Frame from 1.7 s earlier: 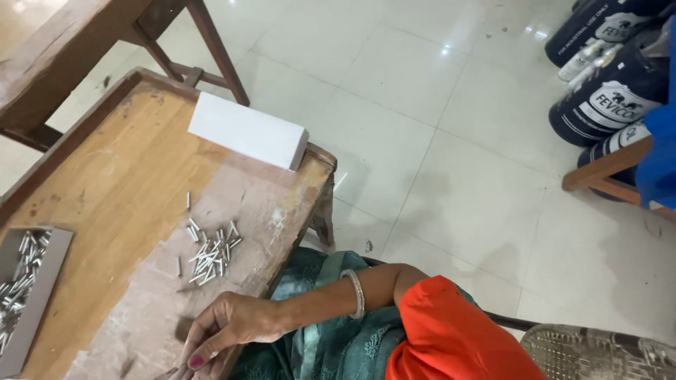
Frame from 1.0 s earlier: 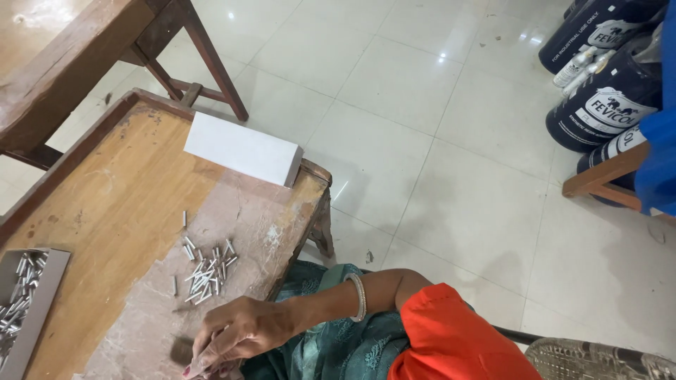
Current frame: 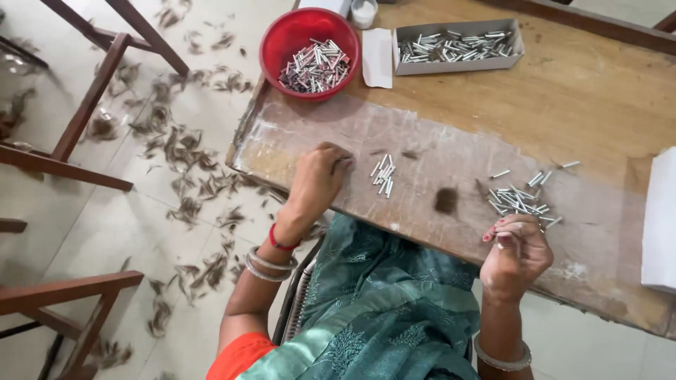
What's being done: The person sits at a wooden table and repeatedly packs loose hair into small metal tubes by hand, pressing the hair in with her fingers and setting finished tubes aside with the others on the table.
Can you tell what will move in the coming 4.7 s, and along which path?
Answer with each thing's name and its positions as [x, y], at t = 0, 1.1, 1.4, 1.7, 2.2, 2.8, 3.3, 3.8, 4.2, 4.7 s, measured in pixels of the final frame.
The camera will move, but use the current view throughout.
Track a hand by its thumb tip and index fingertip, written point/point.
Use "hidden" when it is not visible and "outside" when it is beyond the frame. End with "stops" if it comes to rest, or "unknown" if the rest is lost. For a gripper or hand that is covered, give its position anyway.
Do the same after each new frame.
small silver metal tube: hidden [484, 211] [496, 233] [493, 228] [482, 216] [481, 224] [481, 230] [480, 237] [476, 241] [463, 236]
tuft of brown hair: [494, 236] [484, 229] hidden hidden hidden hidden [492, 228] [489, 238] [484, 243] [469, 238]
left hand: [347, 160]/[349, 155] [469, 225]/[491, 216] [472, 248]/[499, 236] [478, 240]/[493, 231] [475, 216]/[483, 217] [484, 228]/[484, 233] [471, 231]/[477, 222] [463, 234]/[480, 234] [463, 235]/[476, 235] [455, 231]/[460, 229]
right hand: [504, 229]/[503, 232] [509, 236]/[503, 234] [497, 242]/[491, 223] [488, 238]/[485, 227] [490, 237]/[491, 223] [497, 229]/[494, 232] [502, 237]/[507, 238] [499, 244]/[501, 243] [490, 244]/[497, 242] [487, 234]/[481, 233]

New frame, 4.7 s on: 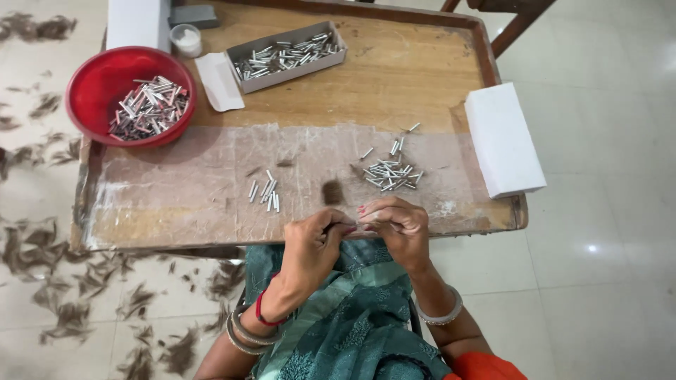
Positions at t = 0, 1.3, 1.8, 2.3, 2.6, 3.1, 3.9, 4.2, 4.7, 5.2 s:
small silver metal tube: [353, 225] [343, 218] [347, 222] [346, 222] hidden hidden [390, 208] hidden hidden hidden
tuft of brown hair: [358, 225] [351, 216] [352, 221] hidden hidden hidden [401, 209] hidden hidden hidden
left hand: [344, 223]/[348, 220] [340, 216]/[339, 214] [342, 219]/[342, 216] [334, 221]/[333, 218] [306, 214]/[303, 210] [303, 220]/[305, 218] [322, 232]/[323, 220] [299, 212]/[310, 175] [284, 215]/[299, 171] [272, 214]/[290, 176]
right hand: [371, 216]/[366, 217] [369, 223]/[355, 206] [373, 224]/[355, 218] [377, 224]/[355, 222] [372, 228]/[354, 223] [360, 235]/[350, 230] [394, 213]/[406, 201] [380, 210]/[365, 174] [362, 212]/[362, 187] [341, 214]/[344, 204]

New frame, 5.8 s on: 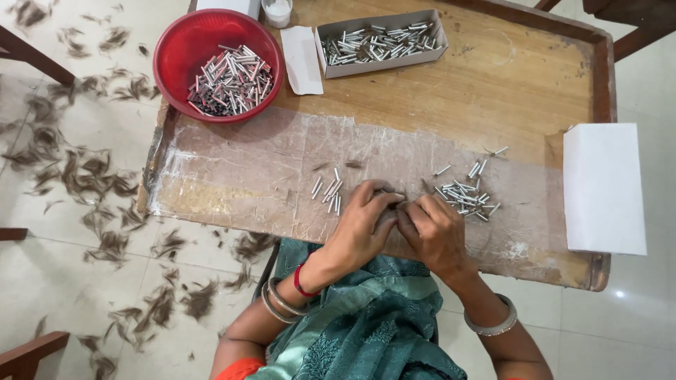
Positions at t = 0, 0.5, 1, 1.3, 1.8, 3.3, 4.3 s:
tuft of brown hair: hidden [399, 200] [415, 222] [403, 231] [401, 213] [420, 246] [417, 229]
left hand: [393, 217]/[398, 193] [392, 213]/[395, 200] [407, 245]/[416, 217] [393, 240]/[402, 231] [383, 211]/[387, 210] [412, 242]/[420, 240] [337, 189]/[332, 183]
right hand: [400, 213]/[405, 208] [400, 211]/[404, 203] [418, 230]/[415, 225] [407, 243]/[401, 234] [404, 220]/[396, 207] [433, 242]/[431, 245] [435, 227]/[431, 229]

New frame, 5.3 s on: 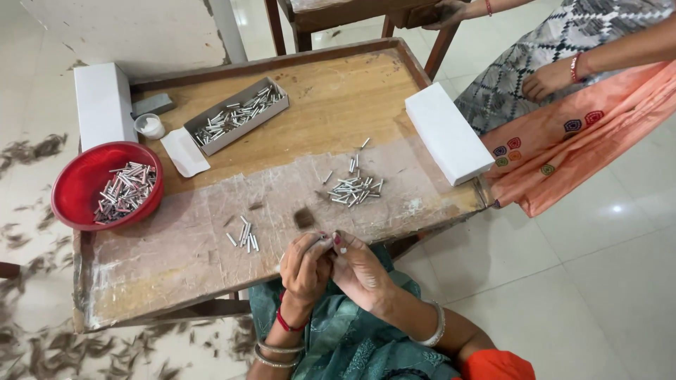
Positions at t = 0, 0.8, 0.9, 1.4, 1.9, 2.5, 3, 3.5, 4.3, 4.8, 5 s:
small silver metal tube: [325, 239] [272, 267] [272, 268] [273, 258] [309, 249] [319, 244] [327, 241] [328, 244] [327, 247] [320, 241] [317, 239]
tuft of brown hair: [334, 243] [287, 263] [287, 264] [288, 252] [315, 248] [326, 243] [335, 240] [336, 242] [332, 245] [327, 242] [325, 241]
left hand: [319, 245]/[324, 239] [270, 269]/[272, 268] [269, 268]/[271, 269] [270, 257]/[274, 257] [301, 248]/[306, 246] [293, 252]/[300, 248] [324, 251]/[324, 242] [322, 251]/[322, 242] [322, 251]/[323, 247] [312, 243]/[312, 240] [309, 243]/[311, 244]
right hand: [339, 241]/[331, 237] [573, 361]/[576, 352] [575, 367]/[578, 358] [564, 292]/[569, 278] [319, 251]/[317, 237] [296, 245]/[301, 246] [343, 238]/[343, 237] [342, 240]/[342, 238] [335, 245]/[336, 242] [327, 238]/[321, 237] [322, 239]/[316, 237]

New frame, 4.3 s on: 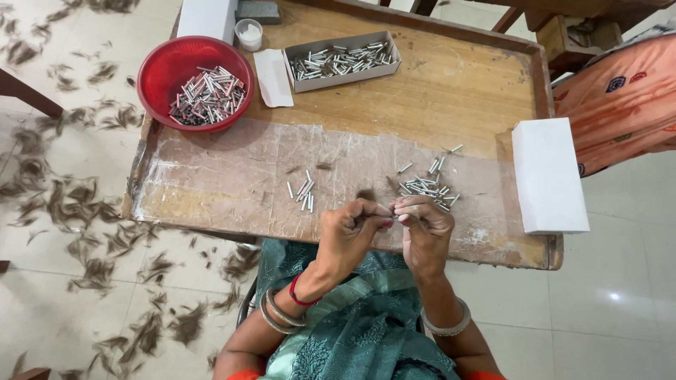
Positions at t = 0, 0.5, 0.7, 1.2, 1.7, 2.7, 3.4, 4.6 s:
small silver metal tube: [390, 215] [385, 205] [379, 202] [372, 210] [374, 216] [361, 202] [361, 205] [377, 211]
tuft of brown hair: [396, 215] [390, 210] [388, 208] [383, 203] [379, 201] [371, 198] [371, 200] hidden
left hand: [383, 216]/[386, 213] [376, 204]/[378, 201] [368, 202]/[371, 203] [362, 210]/[357, 208] [369, 217]/[360, 214] [356, 204]/[345, 197] [353, 205]/[342, 200] [368, 211]/[372, 207]
right hand: [401, 217]/[401, 214] [392, 205]/[388, 202] [386, 204]/[380, 200] [394, 214]/[387, 188] [399, 218]/[378, 215] [406, 200]/[407, 197] [387, 188]/[387, 186] [392, 211]/[386, 209]

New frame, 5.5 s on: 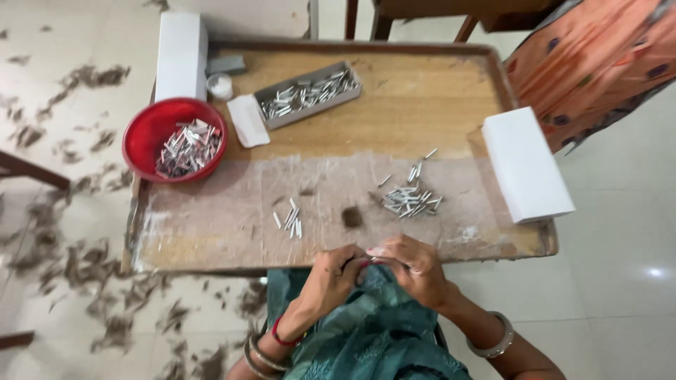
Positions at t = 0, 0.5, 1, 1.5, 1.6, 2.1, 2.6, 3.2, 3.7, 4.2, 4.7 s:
tuft of brown hair: hidden hidden hidden hidden hidden [350, 241] [363, 246] [362, 248] [350, 239] [358, 239] [370, 235]
left hand: [360, 259]/[366, 263] [308, 237]/[325, 205] [291, 241]/[306, 204] [285, 244]/[303, 209] [290, 243]/[305, 210] [347, 249]/[346, 233] [355, 254]/[353, 234] [352, 255]/[353, 249] [337, 239]/[342, 235] [350, 236]/[354, 239] [354, 236]/[358, 233]
right hand: [384, 256]/[376, 252] [384, 231]/[366, 207] [363, 252]/[367, 234] [356, 244]/[359, 238] [357, 244]/[360, 240] [356, 245]/[357, 237] [371, 252]/[374, 248] [368, 256]/[365, 253] [357, 239]/[355, 235] [361, 241]/[361, 231] [375, 229]/[377, 233]

